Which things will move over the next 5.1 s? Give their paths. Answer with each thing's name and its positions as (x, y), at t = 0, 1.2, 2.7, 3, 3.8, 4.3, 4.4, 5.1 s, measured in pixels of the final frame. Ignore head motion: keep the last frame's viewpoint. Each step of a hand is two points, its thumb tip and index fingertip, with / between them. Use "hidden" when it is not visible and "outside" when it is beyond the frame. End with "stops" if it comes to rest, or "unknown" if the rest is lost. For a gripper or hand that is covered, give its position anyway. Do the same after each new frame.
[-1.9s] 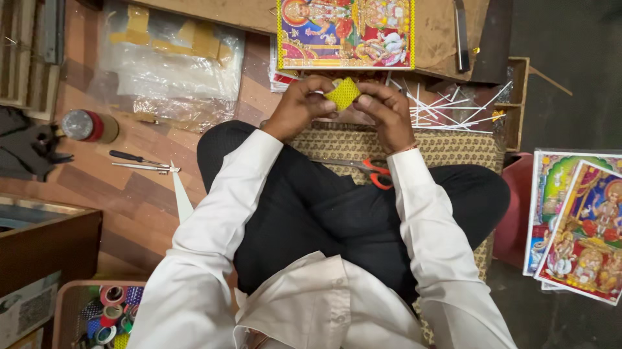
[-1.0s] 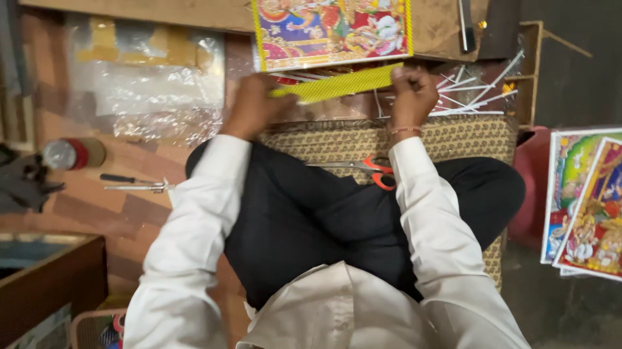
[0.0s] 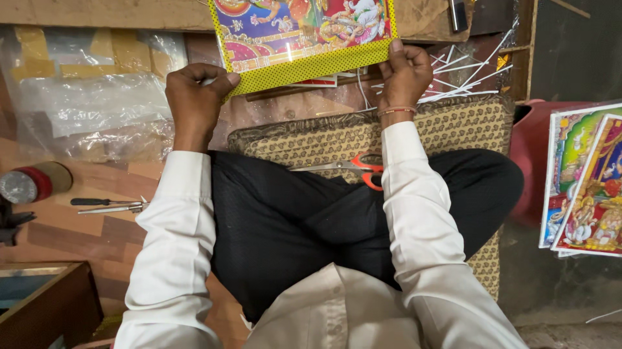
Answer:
yellow dotted tape roll: (222, 89) (222, 87) (219, 89) (224, 84) (226, 82) (264, 79) stops
yellow-bordered deity picture board: (304, 29) (308, 30) (309, 26) (308, 18) (307, 4) outside outside outside
orange-handled scissors: (354, 167) (354, 167) (354, 167) (354, 167) (354, 167) (354, 170) (351, 169) (301, 137)
left hand: (234, 77)/(226, 77) (239, 79)/(228, 75) (237, 75)/(231, 72) (241, 73)/(235, 68) (239, 65)/(236, 64) (277, 62)/(276, 60) stops
right hand: (398, 41)/(401, 52) (399, 36)/(401, 46) (401, 37)/(405, 29) (289, 93)/(292, 58) (375, 88)/(395, 64) (363, 177)/(356, 150) (351, 189)/(347, 154) (304, 138)/(296, 133)

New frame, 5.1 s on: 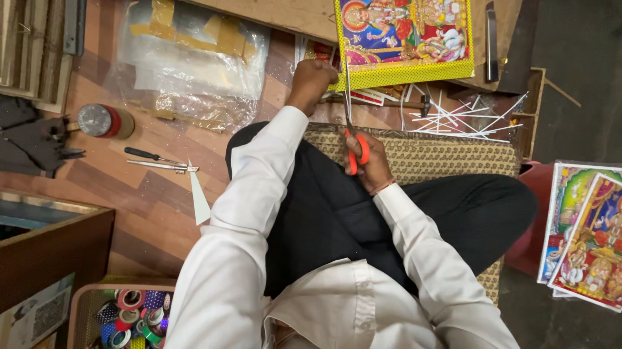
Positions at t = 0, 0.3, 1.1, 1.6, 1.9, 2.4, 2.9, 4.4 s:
yellow dotted tape roll: (330, 83) (329, 83) outside outside stops
yellow-bordered deity picture board: (405, 34) (405, 34) (399, 22) (434, 9) (375, 68) (365, 102) (380, 104) (388, 96)
orange-handled scissors: (352, 134) (352, 134) (358, 169) stops
left hand: (337, 74)/(338, 73) (336, 74)/(338, 74) outside (348, 42)/(330, 2) (348, 61)/(322, 22) (346, 93)/(347, 49) (389, 95)/(382, 90) (397, 84)/(383, 73)
right hand: (351, 138)/(341, 135) (349, 142)/(344, 134) (394, 72)/(391, 64) (437, 67)/(446, 48) (433, 91)/(424, 74) (410, 106)/(394, 92) (401, 117)/(398, 90) (393, 130)/(409, 98)

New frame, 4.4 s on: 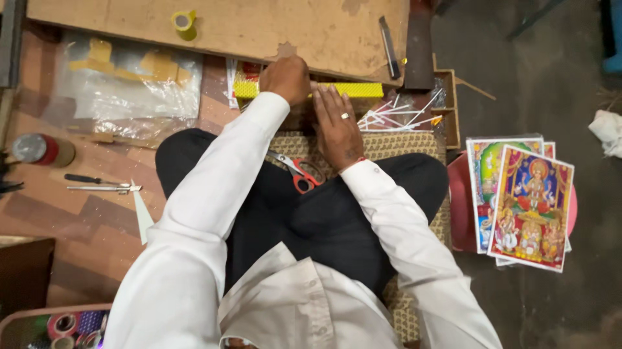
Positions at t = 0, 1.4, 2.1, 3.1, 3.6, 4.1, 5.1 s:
yellow-bordered deity picture board: (309, 99) (306, 102) (326, 101) (317, 105) (318, 114) (303, 106) (334, 163)
left hand: (316, 88)/(302, 80) (255, 80)/(254, 85) (260, 84)/(255, 86) (274, 116)/(273, 83) (317, 111)/(316, 106) (249, 98)/(241, 87) (257, 79)/(277, 105)
right hand: (318, 127)/(322, 95) (311, 125)/(319, 88) (290, 106)/(281, 93) (369, 101)/(373, 74) (334, 111)/(328, 101) (362, 100)/(367, 91) (421, 93)/(408, 100)

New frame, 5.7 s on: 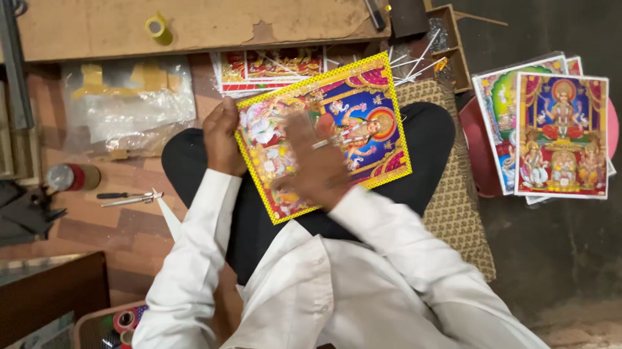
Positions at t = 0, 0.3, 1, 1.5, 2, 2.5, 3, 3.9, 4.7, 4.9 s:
yellow-bordered deity picture board: (326, 138) (326, 137) (312, 129) (304, 18) outside outside hidden hidden hidden hidden
left hand: (223, 102)/(247, 101) (232, 97)/(256, 96) (209, 70)/(235, 75) (205, 46)/(217, 34) outside outside (272, 98)/(268, 86) (13, 183)/outside unknown
right hand: (273, 186)/(292, 118) (372, 124)/(404, 88) (381, 121)/(377, 123) (432, 47)/(420, 46) (348, 65)/(343, 66) (337, 76)/(331, 76) (328, 73)/(329, 72) (353, 93)/(359, 87) (346, 104)/(356, 98) (346, 102)/(353, 95)

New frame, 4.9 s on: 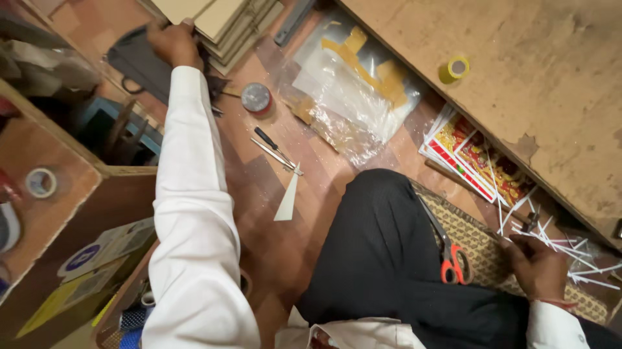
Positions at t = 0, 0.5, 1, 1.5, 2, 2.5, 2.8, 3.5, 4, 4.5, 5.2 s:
plain tan backing board: (185, 8) outside (400, 43) (572, 152) (552, 139) (549, 133) (543, 135) (565, 162) stops
bunch of red deity prints: (474, 157) (474, 157) (474, 157) (474, 157) (474, 157) (474, 157) (474, 157) (474, 157) (474, 157) (474, 157) (497, 169)
left hand: (179, 2)/(173, 6) outside unknown
right hand: (506, 243)/(514, 240) (501, 211)/(510, 197) (498, 234)/(508, 224) (502, 258)/(510, 248) (496, 235)/(506, 228) (483, 238)/(490, 230) (585, 339)/(602, 341) outside (579, 225)/(589, 219) outside (495, 177)/(525, 192)

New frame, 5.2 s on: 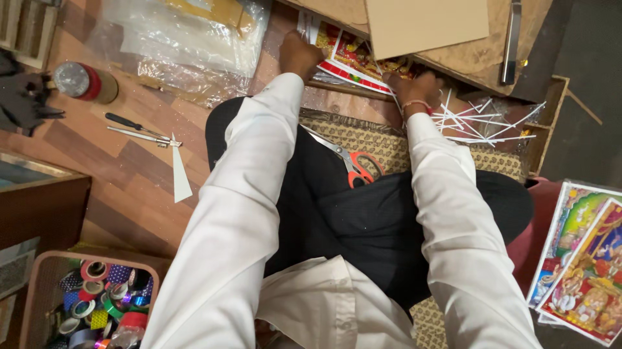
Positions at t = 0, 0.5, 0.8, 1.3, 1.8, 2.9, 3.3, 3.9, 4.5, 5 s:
bunch of red deity prints: (355, 58) (348, 59) (357, 60) (363, 63) (359, 68) (350, 47) (349, 43) (351, 44) (356, 66) (345, 66)
deity print in plastic sleeve: hidden hidden hidden hidden hidden (351, 73) (346, 64) (346, 58) (283, 72) (224, 149)
left hand: (317, 44)/(305, 39) (296, 42)/(290, 42) (315, 32)/(310, 28) (338, 24)/(325, 33) (306, 45)/(298, 39) (324, 17)/(328, 20) (310, 47)/(298, 41) (317, 26)/(317, 32) (240, 41)/(241, 28) (127, 168)/(118, 140)
right hand: (382, 72)/(419, 75) (377, 74)/(418, 75) (375, 73)/(413, 74) (407, 58)/(409, 63) (415, 69)/(418, 72) (401, 53)/(398, 49) (403, 56)/(401, 51) (397, 63)/(394, 59) (405, 70)/(405, 69) (374, 78)/(387, 73)

